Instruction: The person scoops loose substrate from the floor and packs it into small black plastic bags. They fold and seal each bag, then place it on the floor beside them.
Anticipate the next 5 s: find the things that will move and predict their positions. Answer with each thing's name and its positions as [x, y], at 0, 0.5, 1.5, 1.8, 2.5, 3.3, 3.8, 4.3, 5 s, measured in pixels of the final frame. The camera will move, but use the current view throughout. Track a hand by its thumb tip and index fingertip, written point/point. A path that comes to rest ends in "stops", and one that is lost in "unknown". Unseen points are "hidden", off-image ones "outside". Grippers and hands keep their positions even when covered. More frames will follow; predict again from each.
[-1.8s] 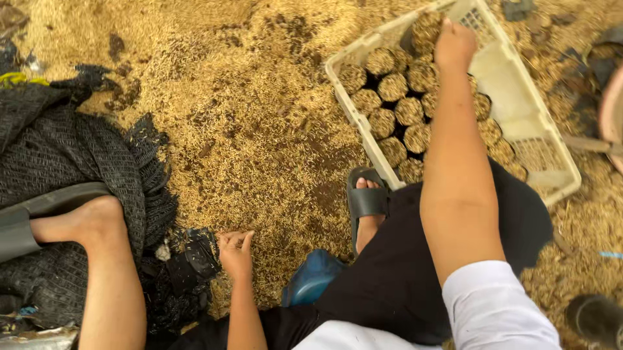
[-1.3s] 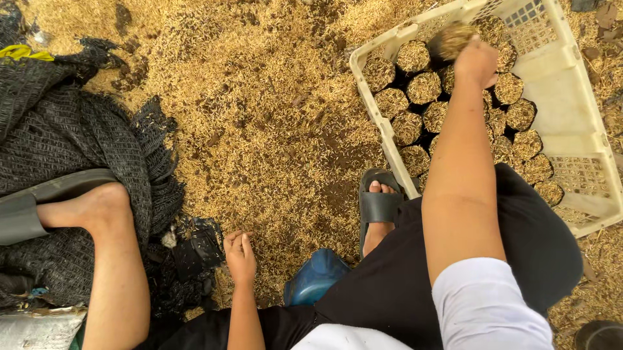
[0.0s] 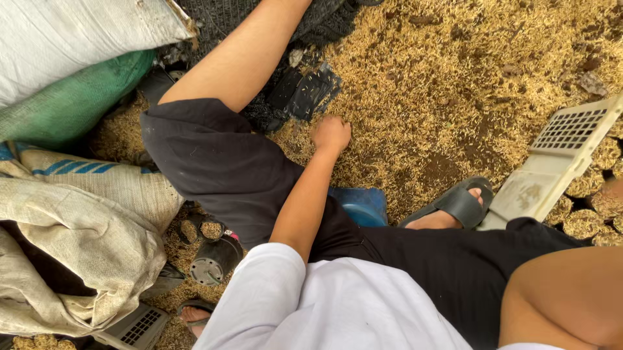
empty small black plastic bag: hidden hidden [320, 89] [376, 94] [402, 78] [390, 82] [422, 65] outside hidden
left hand: [347, 125]/[341, 127] [322, 102]/[303, 95] [306, 86]/[303, 77] [362, 90]/[359, 75] [392, 93]/[388, 86] [382, 88]/[380, 79] [387, 77]/[392, 68] [453, 179]/[455, 161] [565, 343]/outside

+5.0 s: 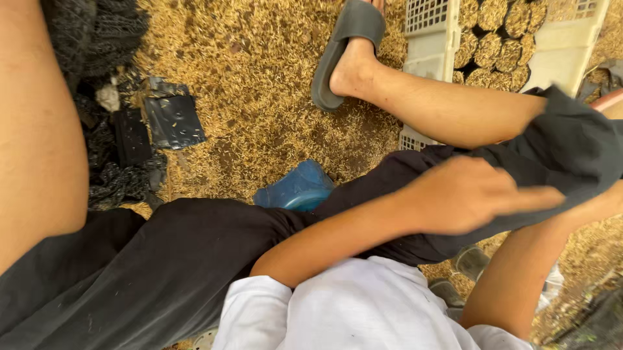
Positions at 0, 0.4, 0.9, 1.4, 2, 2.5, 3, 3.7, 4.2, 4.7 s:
empty small black plastic bag: hidden hidden hidden hidden hidden hidden outside [235, 52] [228, 41] [233, 44]
left hand: [492, 208]/[525, 202] [465, 166]/[462, 147] [442, 128]/[443, 117] [359, 93]/[356, 81] [450, 154]/[457, 137] [448, 128]/[457, 116] [349, 34]/outside [259, 77]/[193, 27] [209, 44]/[202, 28] [204, 55]/[215, 54]
right hand: [584, 153]/[572, 146] [585, 156]/[577, 149] [578, 159]/[575, 152] [548, 134]/[548, 127] [538, 132]/[542, 124] [552, 118]/[563, 109] outside [249, 53]/[245, 36] [247, 44]/[232, 15] [256, 38]/[243, 29]

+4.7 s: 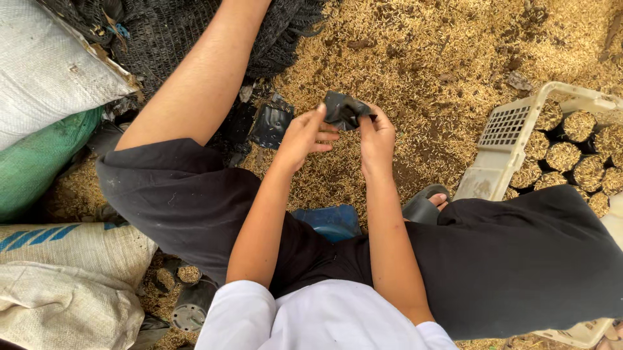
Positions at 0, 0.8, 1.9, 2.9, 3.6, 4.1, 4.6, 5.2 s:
empty small black plastic bag: [346, 110] [319, 101] [346, 113] [349, 119] [341, 134] stops
left hand: [322, 108]/[329, 111] [299, 95]/[309, 97] [337, 127]/[330, 100] [339, 119]/[332, 105] [328, 133]/[322, 129] [331, 135]/[321, 119] [336, 127]/[307, 109] [326, 130]/[318, 97]
right hand: [363, 113]/[358, 103] [342, 119]/[341, 115] [348, 118]/[364, 103] [362, 119]/[369, 116] [352, 132]/[352, 127] [350, 125]/[358, 122] stops

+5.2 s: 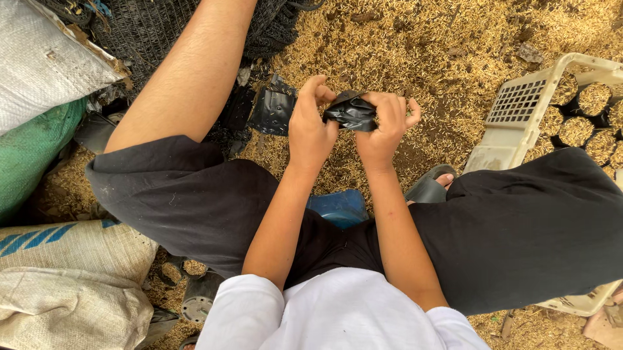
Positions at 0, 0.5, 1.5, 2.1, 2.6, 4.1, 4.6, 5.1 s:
empty small black plastic bag: [350, 111] [348, 106] [347, 112] [345, 117] [346, 106] [348, 116] [342, 101] [345, 115]
left hand: [332, 112]/[323, 75] [328, 109]/[332, 92] [343, 119]/[336, 112] [331, 116]/[334, 100] [327, 102]/[329, 96] [332, 115]/[337, 103] [329, 109]/[322, 90] [329, 115]/[331, 99]
right hand: [355, 104]/[364, 99] [365, 101]/[364, 99] [357, 107]/[353, 100] [357, 114]/[353, 105] [362, 108]/[365, 105] [350, 116]/[353, 113] [351, 108]/[355, 93] [350, 118]/[352, 109]

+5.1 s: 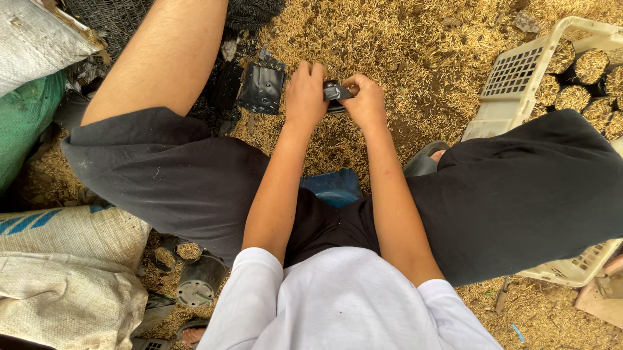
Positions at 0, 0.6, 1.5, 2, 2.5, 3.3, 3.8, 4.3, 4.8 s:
empty small black plastic bag: [337, 94] [339, 81] [316, 58] [318, 73] [330, 84] [346, 85] [333, 58] [333, 73] [307, 99]
left hand: [320, 94]/[322, 77] [321, 74]/[324, 74] [291, 49]/[294, 49] [303, 62]/[306, 64] [298, 57]/[303, 77] [324, 66]/[320, 84] [305, 51]/[315, 63] [333, 84]/[336, 76] [298, 98]/[296, 88]
right hand: [342, 97]/[344, 87] [351, 86]/[354, 76] [339, 75]/[336, 70] [330, 89]/[324, 83] [348, 99]/[342, 89] [346, 104]/[350, 89] [373, 66]/[376, 53] [336, 84]/[343, 75] [360, 44]/[372, 34]

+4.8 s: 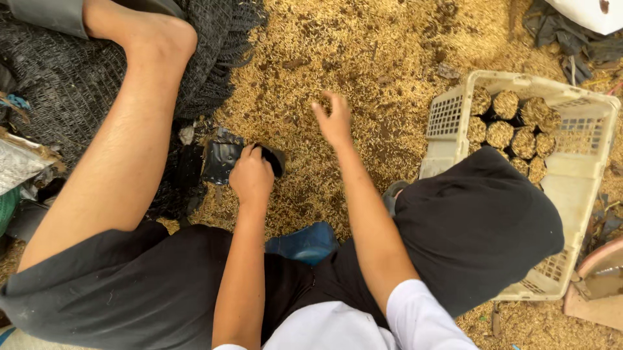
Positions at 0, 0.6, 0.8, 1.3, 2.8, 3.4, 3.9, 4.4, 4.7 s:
empty small black plastic bag: [271, 159] [275, 163] [281, 166] [284, 160] [268, 156] [273, 165] [287, 163] [284, 166] [268, 158]
left hand: [262, 160]/[259, 151] [262, 159]/[260, 154] [266, 161]/[264, 156] [271, 156]/[268, 149] [251, 157]/[251, 146] [256, 168]/[257, 155] [271, 168]/[271, 156] [267, 171]/[266, 158] [253, 165]/[251, 152]
right hand: [311, 105]/[321, 94] [433, 29]/[433, 16] [329, 75]/[333, 64] [345, 88]/[344, 83] [324, 128]/[324, 119] [287, 133]/[289, 109] [298, 99]/[291, 71] [331, 35]/[342, 19] [309, 63]/[309, 67]

